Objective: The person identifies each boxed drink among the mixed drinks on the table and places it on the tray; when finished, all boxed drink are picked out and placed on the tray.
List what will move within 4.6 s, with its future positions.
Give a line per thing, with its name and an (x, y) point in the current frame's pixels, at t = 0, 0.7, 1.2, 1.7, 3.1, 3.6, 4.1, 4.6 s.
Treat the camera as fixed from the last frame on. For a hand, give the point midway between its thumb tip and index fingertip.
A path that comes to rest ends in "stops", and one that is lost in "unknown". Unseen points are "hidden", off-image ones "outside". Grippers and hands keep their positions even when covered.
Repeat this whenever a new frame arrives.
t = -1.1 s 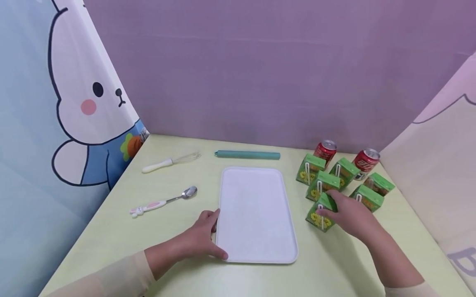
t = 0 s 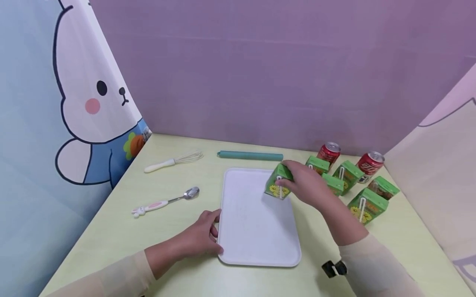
green juice box: (279, 182) (245, 173) (240, 172) stops
green juice box: (334, 185) (334, 185) (334, 185) (334, 185) (334, 185) (324, 192) (323, 192) (316, 191)
right hand: (278, 173) (240, 165) (233, 165) (232, 164) (315, 164) (322, 179) (322, 184) (315, 182)

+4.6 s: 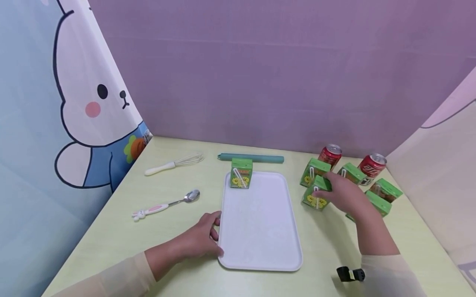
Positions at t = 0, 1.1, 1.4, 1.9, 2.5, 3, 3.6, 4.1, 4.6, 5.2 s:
green juice box: (317, 193) (275, 177) stops
green juice box: (315, 171) (315, 171) (315, 171) (315, 171) (315, 171) (315, 171) (312, 175) (313, 177) (308, 178) (280, 189)
right hand: (316, 185) (273, 170) (269, 169) (269, 168) (286, 157) (306, 158) (310, 168) (311, 169) (307, 172) (276, 184)

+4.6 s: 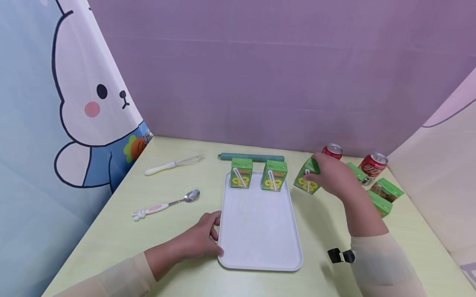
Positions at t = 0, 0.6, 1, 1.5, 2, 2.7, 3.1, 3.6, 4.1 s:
green juice box: (308, 177) (280, 188) (255, 193) (240, 196) stops
green juice box: (380, 205) (380, 205) (380, 205) (380, 205) (380, 205) (380, 205) (380, 205) (380, 205) (367, 215)
right hand: (307, 171) (276, 184) (251, 190) (234, 193) (231, 192) (237, 186) (280, 171) (346, 177) (364, 196)

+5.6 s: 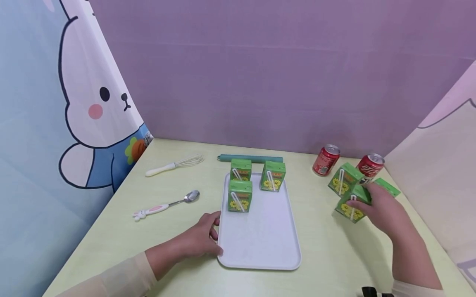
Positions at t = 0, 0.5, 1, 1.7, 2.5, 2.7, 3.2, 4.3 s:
green juice box: (353, 204) (321, 194) (289, 193) (273, 197) stops
right hand: (349, 196) (319, 188) (287, 188) (268, 192) (267, 192) (270, 189) (315, 164) (343, 172)

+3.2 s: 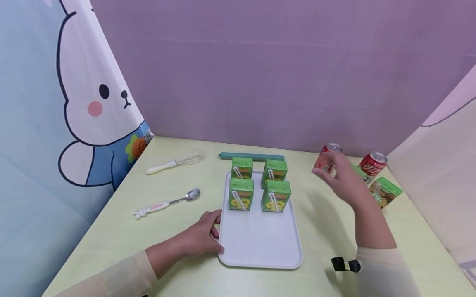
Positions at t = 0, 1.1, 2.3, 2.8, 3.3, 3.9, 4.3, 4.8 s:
green juice box: (360, 173) (342, 180) (334, 182) (320, 185) (300, 199) (258, 220) (241, 223) (240, 224)
right hand: (317, 163) (345, 171) (333, 175) (321, 178) (297, 193) (253, 218) (236, 221) (234, 221)

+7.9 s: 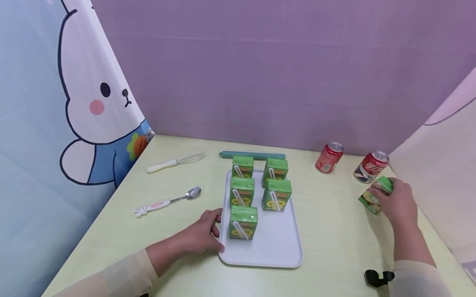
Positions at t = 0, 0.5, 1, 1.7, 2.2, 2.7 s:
green juice box: (376, 196) (359, 190) (334, 187) (297, 210) (279, 218) (278, 220)
right hand: (377, 185) (360, 179) (332, 181) (292, 206) (274, 217) (270, 218)

